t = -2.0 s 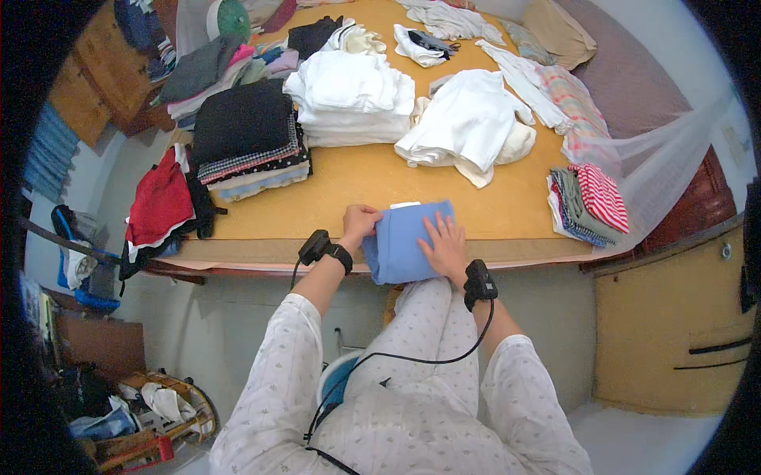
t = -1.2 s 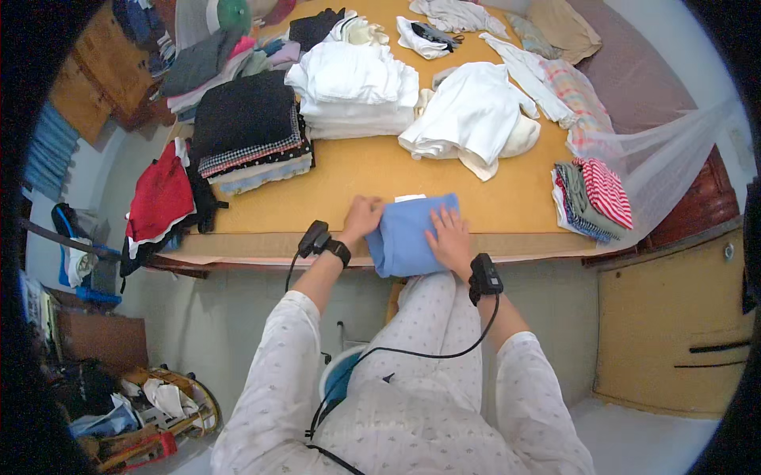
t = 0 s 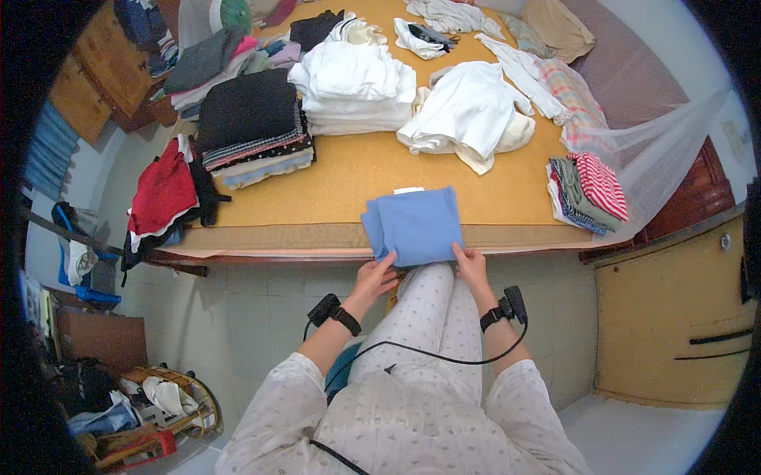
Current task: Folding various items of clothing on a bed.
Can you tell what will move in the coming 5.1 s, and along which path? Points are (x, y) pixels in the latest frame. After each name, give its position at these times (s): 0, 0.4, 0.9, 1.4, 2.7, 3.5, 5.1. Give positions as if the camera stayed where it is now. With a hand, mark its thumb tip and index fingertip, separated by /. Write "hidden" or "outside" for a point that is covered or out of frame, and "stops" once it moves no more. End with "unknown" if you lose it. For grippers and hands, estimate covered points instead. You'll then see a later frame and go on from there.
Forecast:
folded blue garment: (415, 227) (416, 226) (428, 253) (429, 262) (431, 261) (451, 295) (446, 297)
left hand: (392, 255)/(391, 263) (392, 255)/(387, 255) (390, 277)/(385, 273) (388, 284)/(388, 287) (406, 254)/(408, 249) (427, 297)/(417, 269) (422, 302)/(415, 274)
right hand: (453, 244)/(461, 250) (452, 241)/(456, 249) (470, 276)/(475, 280) (473, 286)/(470, 285) (466, 255)/(455, 261) (467, 307)/(474, 301) (466, 312)/(472, 307)

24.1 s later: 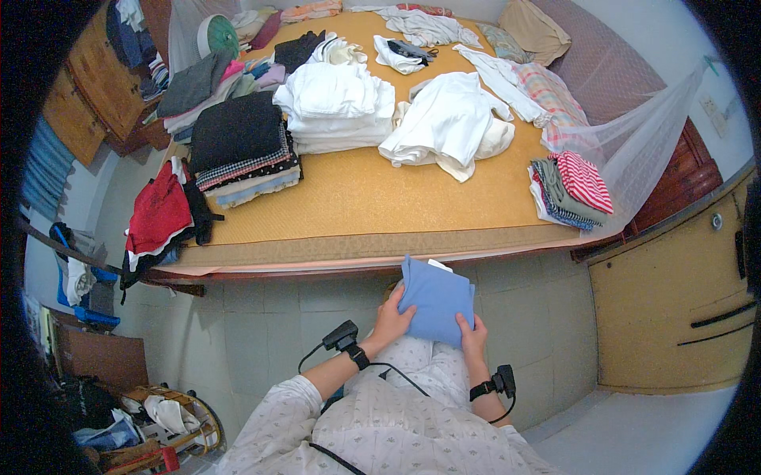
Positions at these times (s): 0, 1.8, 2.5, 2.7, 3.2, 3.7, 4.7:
folded blue garment: (436, 302) (436, 302) (436, 302) (436, 302) (436, 302) (436, 303) (451, 293)
left hand: (414, 306)/(405, 284) (414, 306)/(404, 285) (414, 307)/(404, 284) (414, 307)/(404, 284) (413, 307)/(404, 284) (414, 308)/(404, 286) (429, 291)/(428, 264)

